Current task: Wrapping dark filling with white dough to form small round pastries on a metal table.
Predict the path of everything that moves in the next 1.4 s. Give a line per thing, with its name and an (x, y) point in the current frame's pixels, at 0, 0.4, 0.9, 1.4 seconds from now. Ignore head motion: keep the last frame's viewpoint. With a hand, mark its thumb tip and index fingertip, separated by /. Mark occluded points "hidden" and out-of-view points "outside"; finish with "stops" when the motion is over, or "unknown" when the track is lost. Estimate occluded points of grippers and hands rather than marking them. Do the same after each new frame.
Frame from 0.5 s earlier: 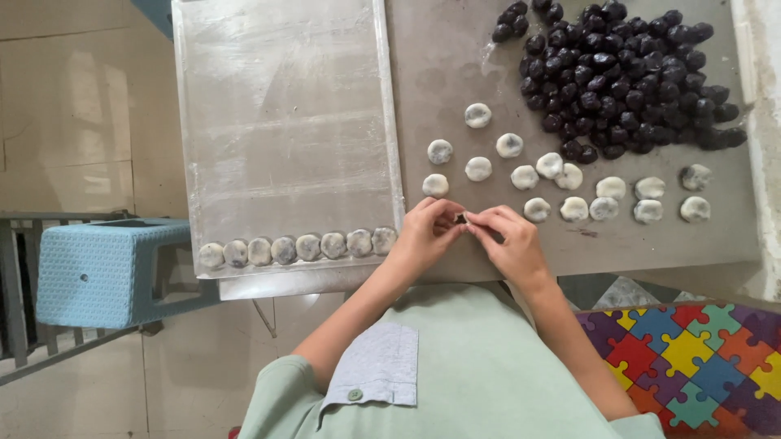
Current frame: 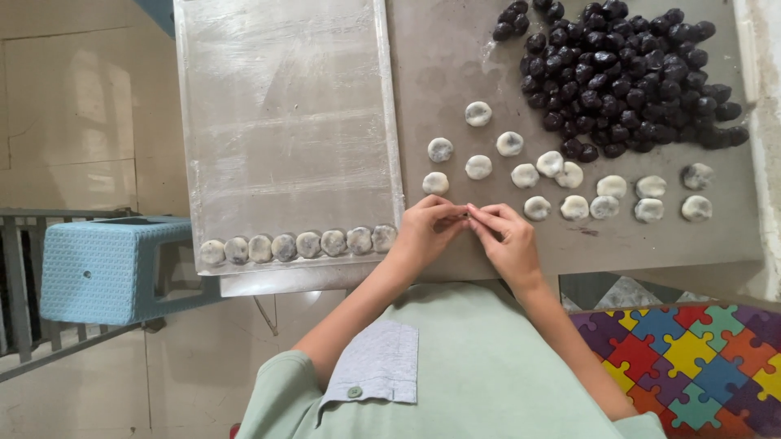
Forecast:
left hand: (465, 224)/(468, 210) (462, 219)/(467, 201) (445, 211)/(453, 197) (469, 226)/(468, 210)
right hand: (470, 221)/(466, 208) (467, 215)/(468, 210) (480, 200)/(484, 197) (466, 221)/(491, 235)

